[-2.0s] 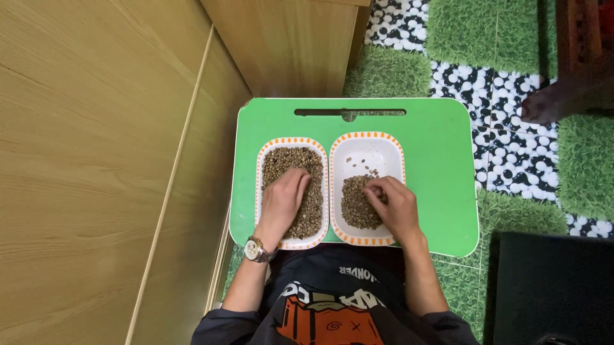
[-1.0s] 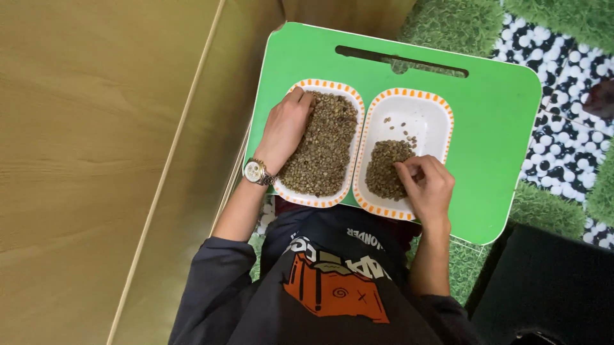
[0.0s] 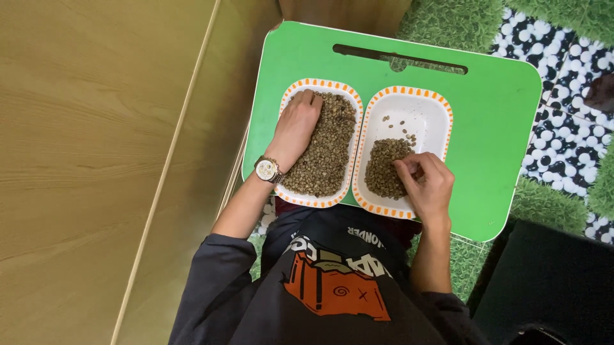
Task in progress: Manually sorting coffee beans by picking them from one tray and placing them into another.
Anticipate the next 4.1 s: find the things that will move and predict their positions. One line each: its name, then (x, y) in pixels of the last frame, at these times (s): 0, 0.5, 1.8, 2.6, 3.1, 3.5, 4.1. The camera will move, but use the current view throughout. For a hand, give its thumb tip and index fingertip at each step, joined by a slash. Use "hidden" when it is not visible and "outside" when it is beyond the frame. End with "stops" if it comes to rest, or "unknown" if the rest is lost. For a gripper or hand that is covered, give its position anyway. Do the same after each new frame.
left hand: (306, 112)/(315, 105) (319, 117)/(326, 113) (392, 153)/(396, 153) (319, 117)/(310, 106) (309, 113)/(319, 105) (309, 113)/(320, 108) (333, 119)/(332, 118)
right hand: (399, 160)/(405, 164) (392, 158)/(397, 157) (402, 160)/(403, 157) (402, 157)/(405, 147) (401, 156)/(403, 150) stops

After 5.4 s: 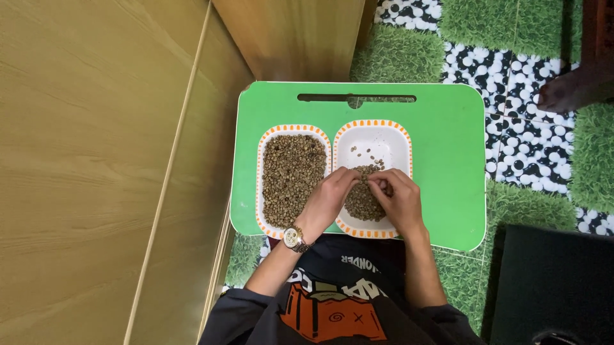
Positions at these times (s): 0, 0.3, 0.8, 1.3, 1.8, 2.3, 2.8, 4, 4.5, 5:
left hand: (357, 181)/(361, 178) (360, 183)/(356, 186) (291, 159)/(293, 157) (299, 144)/(304, 142) (296, 143)/(303, 143) (291, 146)/(301, 140) (294, 155)/(307, 146) (356, 178)/(367, 176) (299, 158)/(286, 150) (290, 156)/(289, 151)

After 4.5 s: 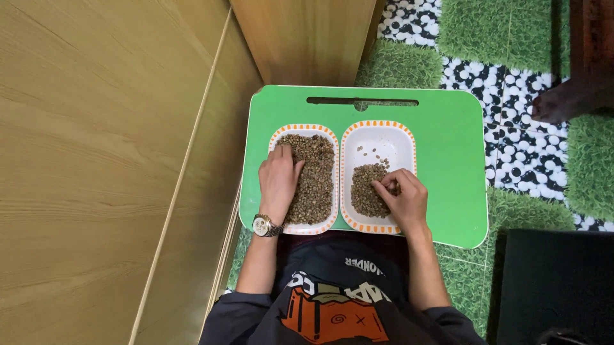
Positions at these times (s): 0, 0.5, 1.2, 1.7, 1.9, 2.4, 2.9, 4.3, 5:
coffee bean: hidden hidden hidden (325, 166) (338, 180) (350, 190) (349, 190) hidden hidden
left hand: (305, 164)/(292, 156) (295, 161)/(294, 157) (306, 160)/(304, 163) (322, 173)/(327, 166) (336, 183)/(340, 180) (349, 193)/(353, 190) (347, 193)/(348, 189) (331, 184)/(333, 183) (304, 171)/(298, 165)
right hand: (374, 185)/(384, 186) (377, 184)/(384, 187) (377, 184)/(383, 187) (369, 187)/(373, 186) (357, 189)/(362, 183) (352, 192)/(352, 187) (353, 191)/(351, 187) (369, 193)/(367, 189) (380, 189)/(380, 185)

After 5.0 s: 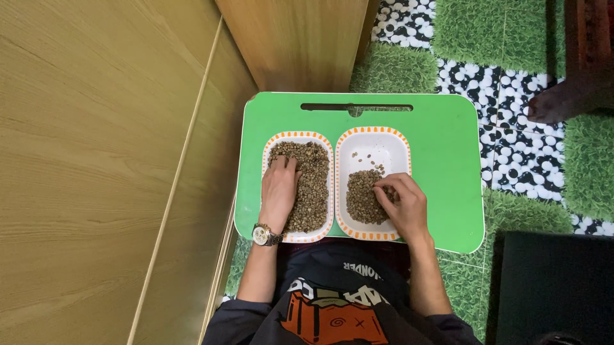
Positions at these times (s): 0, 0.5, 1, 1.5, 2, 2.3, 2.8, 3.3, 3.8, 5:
coffee bean: hidden hidden hidden hidden hidden hidden hidden hidden (345, 188) (364, 188)
left hand: (300, 173)/(294, 167) (300, 171)/(295, 172) (304, 170)/(298, 169) (299, 168)/(297, 170) (314, 176)/(317, 175) (288, 166)/(292, 164) (294, 167)/(298, 169) (295, 166)/(298, 167) (342, 191)/(345, 187) (358, 193)/(367, 187)
right hand: (378, 190)/(377, 186) (376, 190)/(374, 188) (373, 191)/(372, 189) (372, 192)/(371, 190) (358, 193)/(357, 191) (356, 194)/(355, 192) (358, 195)/(358, 193) (359, 194)/(358, 192) (351, 195)/(350, 186) (366, 189)/(367, 187)

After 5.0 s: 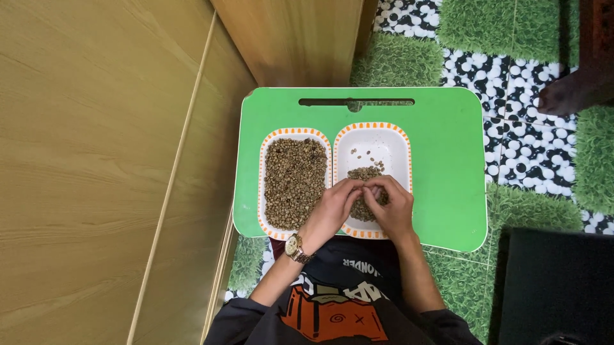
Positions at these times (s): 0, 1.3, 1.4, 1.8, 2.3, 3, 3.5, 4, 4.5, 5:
coffee bean: hidden hidden hidden hidden hidden (324, 181) (347, 188) (361, 186) (372, 179) hidden
left hand: (357, 192)/(367, 186) (303, 174)/(295, 171) (303, 176)/(296, 171) (304, 171)/(303, 169) (299, 170)/(298, 172) (322, 184)/(324, 181) (346, 192)/(344, 190) (361, 190)/(352, 192) (355, 182)/(355, 179) (300, 171)/(289, 164)
right hand: (366, 188)/(366, 185) (364, 189)/(364, 187) (363, 188)/(363, 186) (357, 189)/(356, 185) (347, 190)/(346, 187) (343, 191)/(344, 187) (350, 188)/(347, 186) (363, 189)/(364, 188) (374, 180)/(376, 177) (362, 181)/(364, 178)

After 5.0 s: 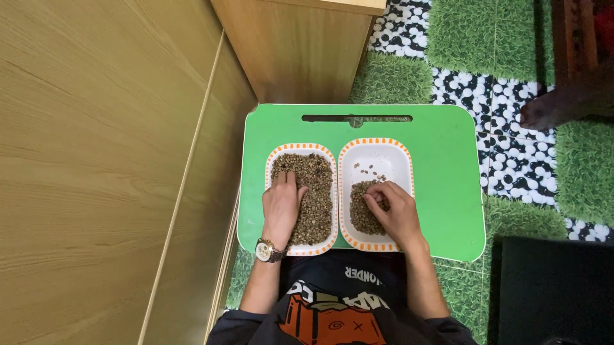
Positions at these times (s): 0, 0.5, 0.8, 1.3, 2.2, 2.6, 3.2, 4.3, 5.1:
left hand: (306, 187)/(294, 180) (300, 184)/(300, 183) (303, 182)/(303, 184) (303, 178)/(305, 182) (340, 197)/(341, 197) (351, 206)/(351, 206) (347, 207)/(345, 210) (315, 172)/(318, 173) (301, 178)/(300, 175)
right hand: (367, 197)/(370, 194) (365, 198)/(366, 196) (366, 199)/(368, 197) (369, 199)/(370, 196) (355, 204)/(354, 195) (353, 206)/(350, 198) (351, 207)/(348, 202) (377, 200)/(377, 196) (385, 190)/(386, 183)

